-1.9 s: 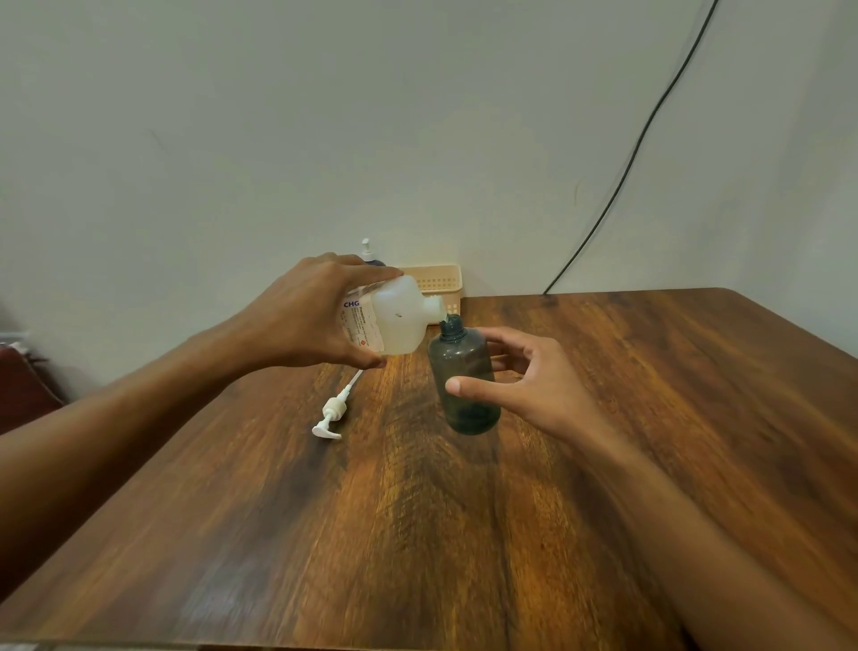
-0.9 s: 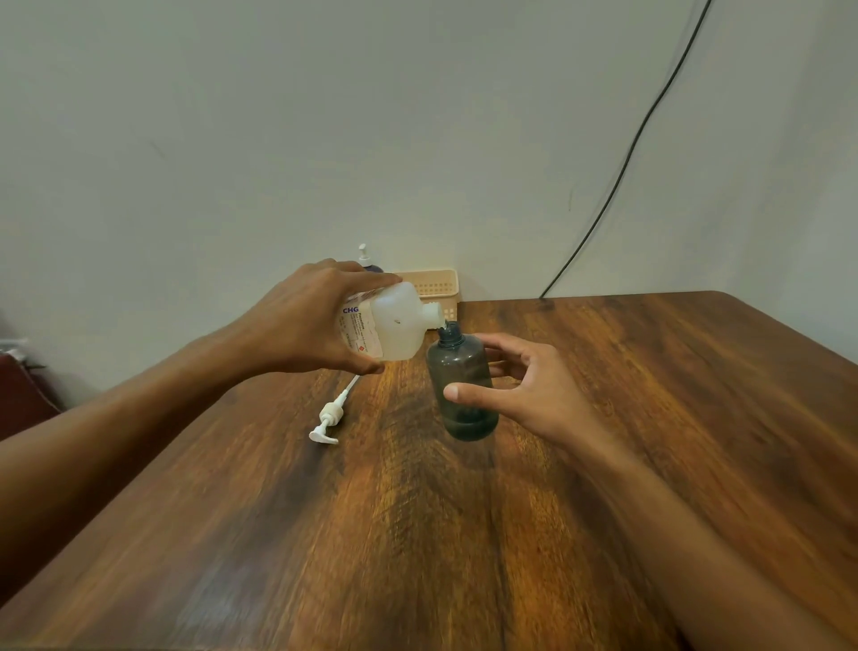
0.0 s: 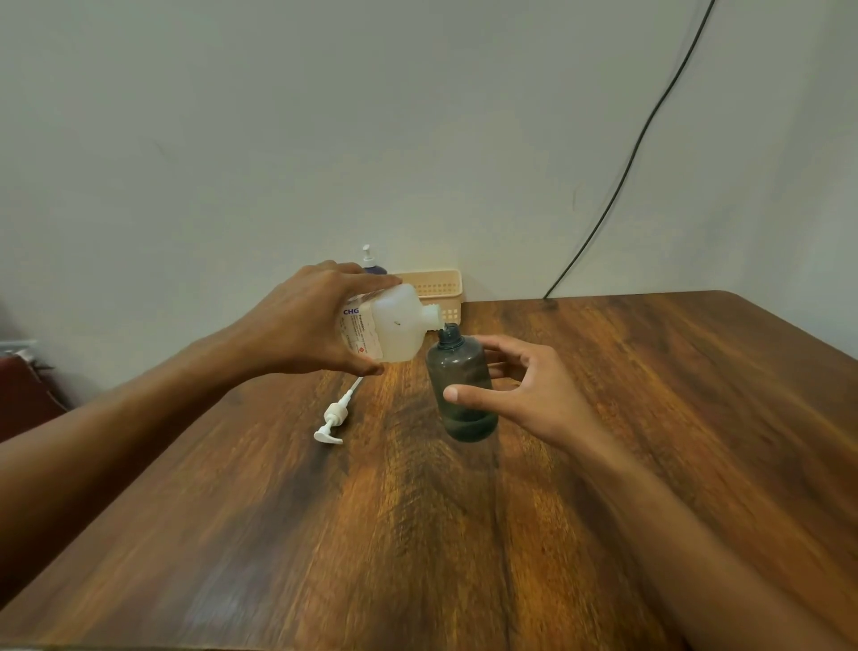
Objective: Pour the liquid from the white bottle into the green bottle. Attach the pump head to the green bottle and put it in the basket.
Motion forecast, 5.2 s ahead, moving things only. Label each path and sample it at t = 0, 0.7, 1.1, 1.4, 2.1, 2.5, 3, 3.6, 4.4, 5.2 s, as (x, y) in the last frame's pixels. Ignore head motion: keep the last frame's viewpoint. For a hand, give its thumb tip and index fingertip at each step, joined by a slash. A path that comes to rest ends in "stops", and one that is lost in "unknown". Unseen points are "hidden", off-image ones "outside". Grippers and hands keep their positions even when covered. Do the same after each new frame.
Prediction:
white translucent rectangular bottle: (382, 325) (385, 329) (384, 334) (374, 350) (284, 371) (279, 384) (274, 386) (257, 380) stops
green translucent bottle: (463, 385) (464, 387) (462, 388) (460, 389) (457, 383) (458, 387) (455, 378) (439, 338) (422, 332) (422, 332)
dark green pump head with yellow tube: hidden hidden hidden hidden hidden hidden hidden hidden (584, 429) (514, 207)
left hand: (387, 364)/(403, 272) (390, 367)/(407, 274) (393, 371)/(406, 282) (397, 381)/(398, 295) (312, 369)/(274, 324) (301, 383)/(275, 347) (299, 384)/(262, 340) (432, 359)/(412, 282) (440, 355)/(417, 293) (438, 357)/(415, 294)
right hand: (455, 391)/(461, 335) (457, 395)/(461, 340) (456, 395)/(462, 341) (450, 396)/(457, 345) (448, 387)/(461, 338) (449, 391)/(460, 344) (443, 382)/(459, 336) (425, 342)/(447, 296) (604, 405)/(552, 407) (517, 210)/(511, 186)

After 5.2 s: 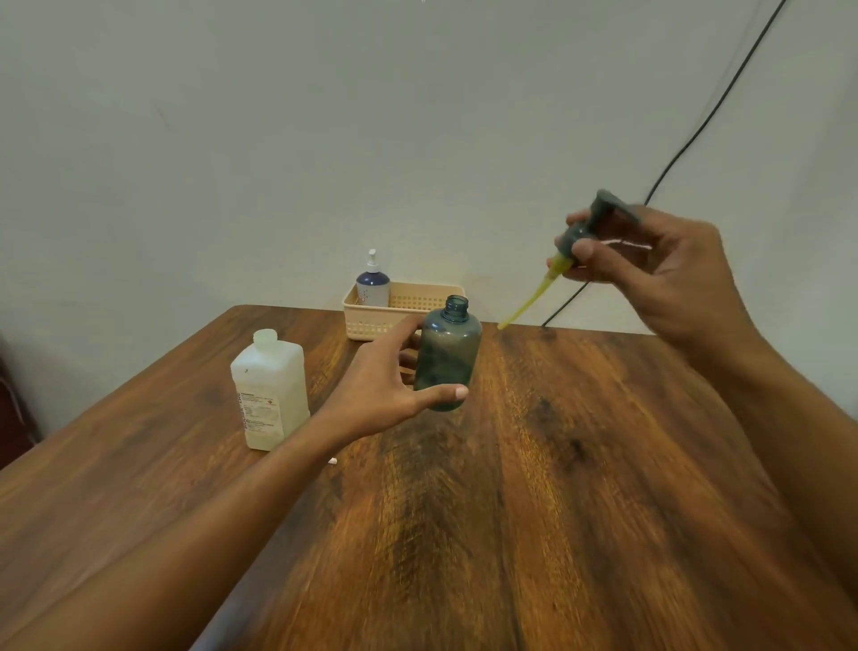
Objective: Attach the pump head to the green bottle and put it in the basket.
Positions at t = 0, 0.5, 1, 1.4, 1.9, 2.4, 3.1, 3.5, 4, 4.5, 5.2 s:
green translucent bottle: (448, 356) (451, 360) (454, 362) (457, 363) (465, 366) (466, 366) (470, 367) (471, 360) (467, 322) (471, 266) (444, 296)
dark green pump head with yellow tube: (575, 240) (534, 201) (470, 294) (475, 295) (481, 296) (484, 296) (486, 297) (486, 292) (481, 267) (477, 222) (448, 265)
left hand: (465, 386)/(441, 313) (471, 390)/(451, 317) (477, 389)/(454, 313) (481, 392)/(457, 312) (485, 398)/(460, 318) (486, 394)/(462, 317) (491, 395)/(467, 315) (490, 387)/(465, 310) (486, 345)/(456, 300) (484, 272)/(459, 250) (448, 300)/(436, 283)
right hand: (579, 244)/(572, 217) (539, 204)/(532, 188) (475, 300)/(464, 281) (461, 304)/(481, 300) (449, 304)/(471, 299) (463, 300)/(463, 296) (469, 308)/(469, 301) (474, 303)/(473, 290) (466, 276)/(482, 262) (467, 231)/(476, 221) (441, 272)/(449, 265)

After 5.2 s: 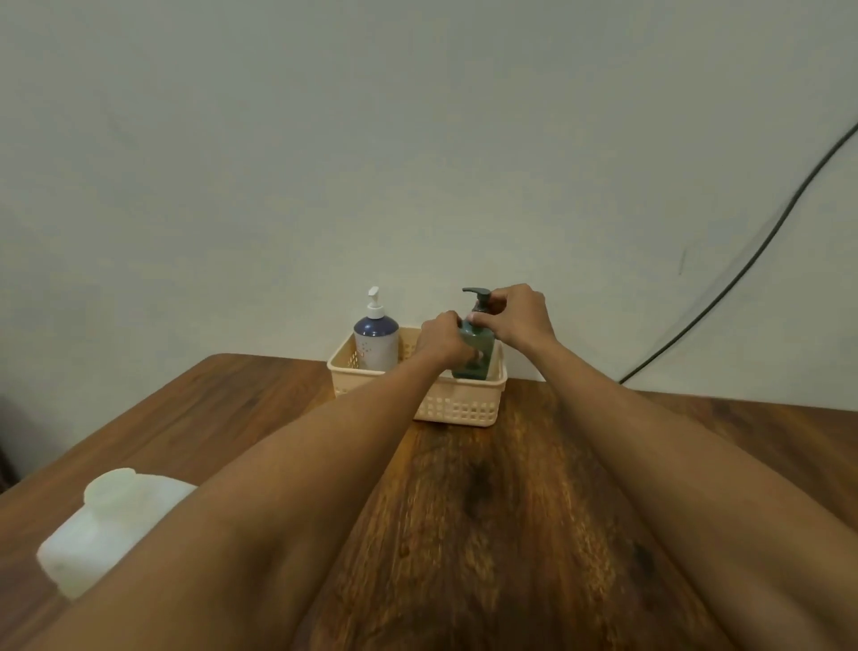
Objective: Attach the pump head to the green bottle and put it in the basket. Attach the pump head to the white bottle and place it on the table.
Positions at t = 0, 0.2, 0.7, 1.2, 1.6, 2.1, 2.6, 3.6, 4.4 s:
white translucent rectangular bottle: (114, 537) (114, 537) (114, 537) (114, 537) (114, 537) (114, 537) (133, 589) (271, 617) (397, 634)
left hand: (480, 355)/(463, 329) (476, 360)/(460, 339) (482, 343)/(463, 328) (534, 342)/(492, 275) (520, 421)/(468, 289) (206, 518)/(175, 361) (140, 617)/(94, 482) outside/(271, 492) outside/(387, 493)
right hand: (470, 315)/(480, 305) (466, 321)/(478, 312) (482, 309)/(501, 281) (528, 280)/(539, 244) (550, 325)/(555, 269) (337, 578)/(287, 527) (262, 648)/(217, 618) (470, 221)/(509, 75) (491, 364)/(500, 241)

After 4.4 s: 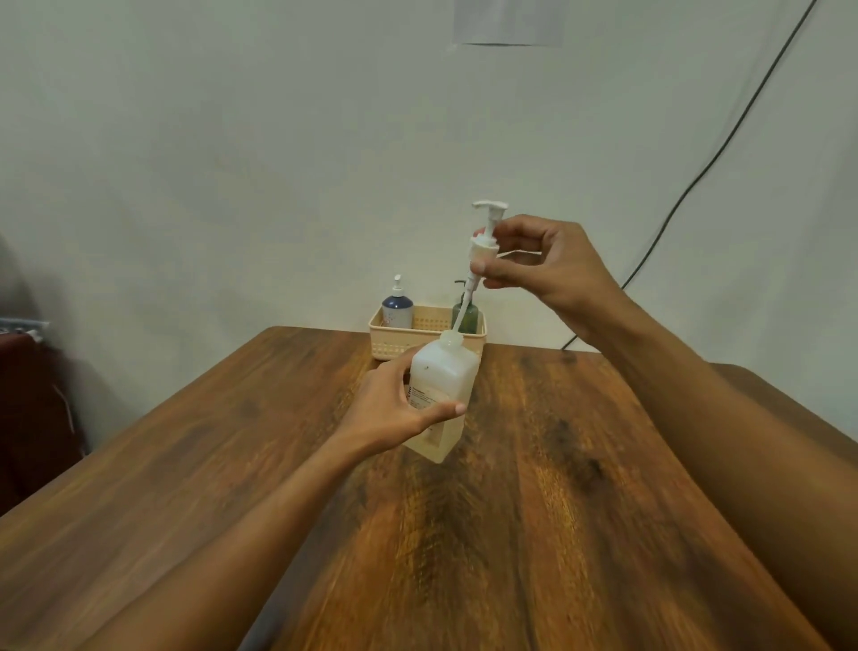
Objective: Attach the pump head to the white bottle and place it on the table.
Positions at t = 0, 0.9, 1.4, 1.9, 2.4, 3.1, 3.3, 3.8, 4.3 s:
white translucent rectangular bottle: (440, 399) (456, 392) (464, 397) (469, 398) (476, 401) (482, 404) (490, 405) (498, 404) (504, 404)
white pump head: (484, 248) (468, 315) (482, 316) (486, 316) (493, 320) (497, 327) (502, 324) (514, 323) (520, 320)
left hand: (463, 400)/(434, 346) (480, 391)/(452, 338) (492, 399)/(464, 342) (495, 399)/(466, 341) (502, 401)/(471, 341) (509, 408)/(480, 347) (518, 406)/(487, 346) (524, 405)/(495, 345) (532, 403)/(504, 352)
right hand: (478, 269)/(481, 240) (470, 333)/(462, 308) (469, 323)/(461, 314) (464, 331)/(479, 321) (485, 331)/(482, 321) (493, 349)/(485, 331) (483, 346)/(502, 339) (501, 340)/(503, 331) (514, 330)/(502, 320)

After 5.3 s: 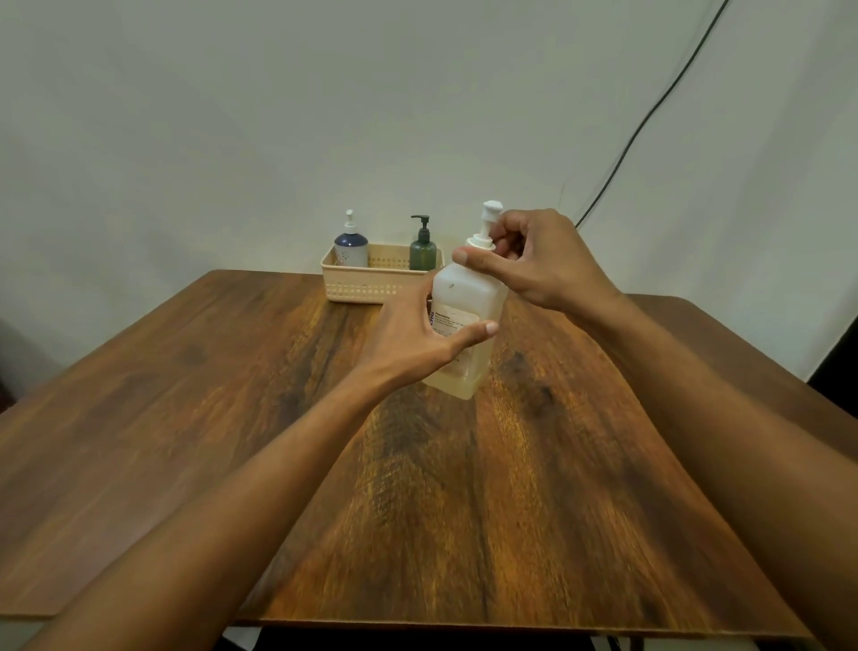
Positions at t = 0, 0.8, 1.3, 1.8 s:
white translucent rectangular bottle: (464, 328) (497, 305) (528, 274) (530, 269)
white pump head: (481, 242) (516, 234) (540, 222) (539, 228)
left hand: (496, 319)/(468, 284) (523, 300)/(496, 262) (537, 268)/(514, 237) (533, 266)/(523, 249)
right hand: (457, 250)/(482, 249) (502, 243)/(502, 244) (526, 228)/(537, 226) (525, 234)/(538, 237)

